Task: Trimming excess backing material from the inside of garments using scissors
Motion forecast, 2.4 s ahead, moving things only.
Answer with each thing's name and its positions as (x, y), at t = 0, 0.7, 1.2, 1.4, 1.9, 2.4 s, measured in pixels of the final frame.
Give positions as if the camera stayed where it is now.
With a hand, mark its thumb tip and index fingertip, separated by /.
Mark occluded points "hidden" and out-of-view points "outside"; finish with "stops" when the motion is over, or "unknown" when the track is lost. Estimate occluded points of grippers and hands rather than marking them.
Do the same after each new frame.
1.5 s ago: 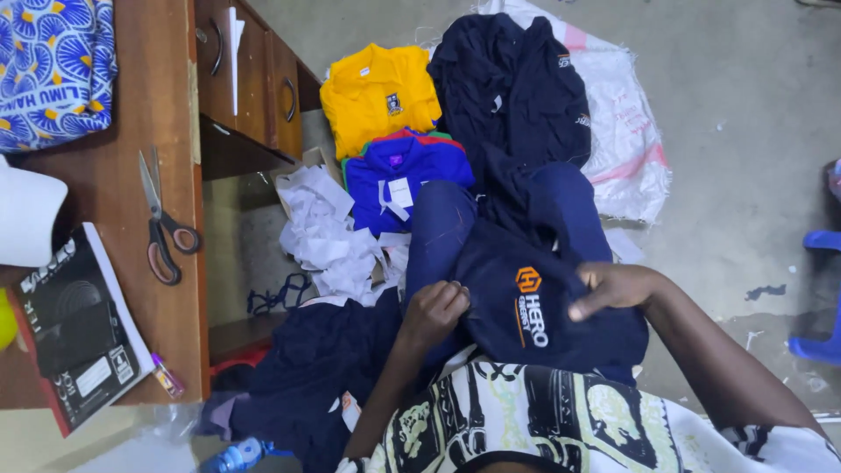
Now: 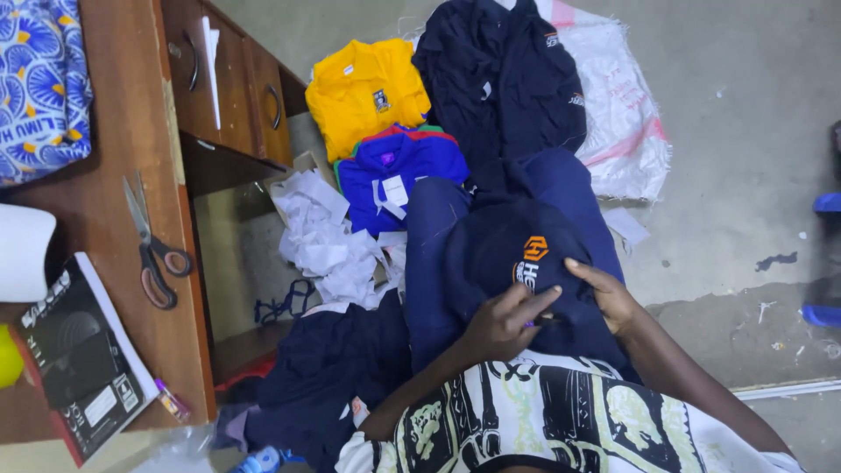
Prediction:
small purple thread snips: (539, 321) (500, 300) (507, 299) (510, 308) (501, 297) (504, 295)
left hand: (543, 319)/(556, 287) (510, 308)/(513, 282) (512, 310)/(514, 286) (513, 313)/(516, 291) (504, 300)/(507, 280) (507, 300)/(511, 280)
right hand: (574, 272)/(557, 265) (551, 272)/(544, 256) (556, 267)/(547, 256) (557, 270)/(548, 259) (552, 273)/(543, 265) (550, 276)/(542, 263)

